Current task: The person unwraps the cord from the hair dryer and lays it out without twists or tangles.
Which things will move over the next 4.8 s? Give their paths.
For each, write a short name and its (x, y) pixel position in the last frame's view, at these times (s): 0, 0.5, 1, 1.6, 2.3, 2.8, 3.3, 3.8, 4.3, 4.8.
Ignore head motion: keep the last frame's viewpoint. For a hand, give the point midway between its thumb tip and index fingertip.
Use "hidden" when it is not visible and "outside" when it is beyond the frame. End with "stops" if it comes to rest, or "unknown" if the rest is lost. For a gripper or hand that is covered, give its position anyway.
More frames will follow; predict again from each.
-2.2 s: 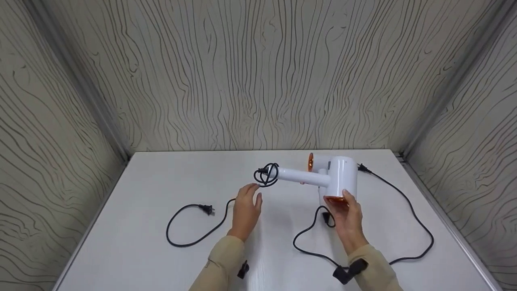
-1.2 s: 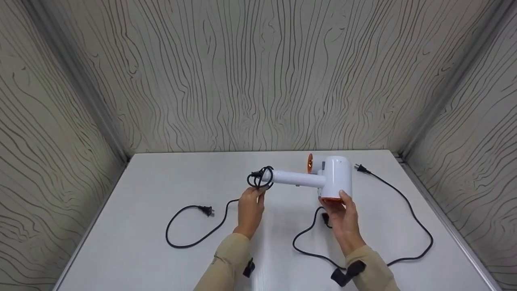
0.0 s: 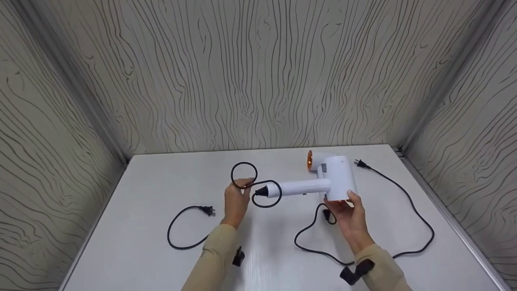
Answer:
black power cord: (242, 187) (242, 181) (240, 185) (242, 186) (242, 194) (241, 202) (235, 206) (229, 209) (234, 213) (236, 216)
left hand: (259, 188) (257, 187) (254, 186) (257, 192) (265, 212) (259, 222) (251, 225) (247, 227) (244, 220) (249, 227)

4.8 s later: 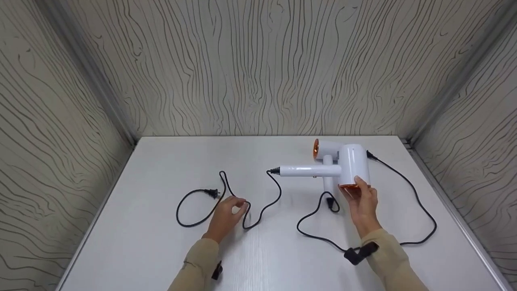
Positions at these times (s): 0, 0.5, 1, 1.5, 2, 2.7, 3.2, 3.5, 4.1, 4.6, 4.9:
white hair dryer: (338, 170) (337, 169) (337, 170) (334, 171) (328, 171) (318, 168) (312, 168) (309, 168) (306, 169) stops
black power cord: (242, 200) (238, 203) (230, 203) (219, 200) stops
left hand: (253, 212) (247, 217) (237, 215) (224, 212) (226, 208) (246, 199) (258, 195) (266, 195) (271, 196) stops
right hand: (365, 184) (364, 185) (363, 186) (360, 186) (355, 184) (345, 183) (338, 182) (335, 180) (329, 180) stops

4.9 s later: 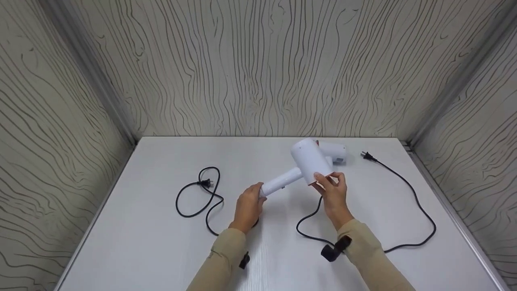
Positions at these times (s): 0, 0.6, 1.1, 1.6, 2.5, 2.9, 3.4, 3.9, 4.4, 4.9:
white hair dryer: (303, 170) (299, 167) (291, 166) (283, 173) (269, 169) (261, 167) (255, 164) (256, 161) (260, 159) (261, 157)
left hand: (270, 198) (269, 199) (265, 198) (258, 201) (253, 201) (251, 201) (251, 201) (260, 199) (267, 196) (268, 197)
right hand: (327, 180) (325, 178) (321, 180) (306, 192) (280, 214) (275, 219) (275, 222) (272, 224) (277, 235) (279, 234)

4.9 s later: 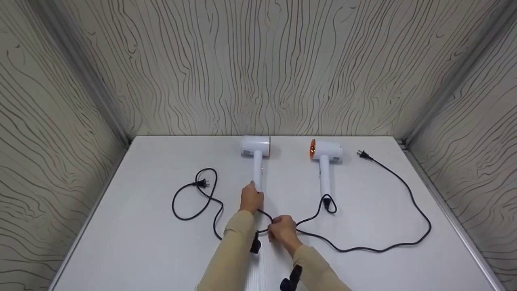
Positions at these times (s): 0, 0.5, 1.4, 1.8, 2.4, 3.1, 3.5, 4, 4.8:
left hand: (265, 197) (261, 197) (225, 199) (218, 204) (213, 213) (214, 216) (214, 216) (202, 215) (186, 208)
right hand: (277, 234) (278, 230) (280, 226) (279, 224) (258, 229) (235, 243) (232, 249) (236, 242) (246, 248)

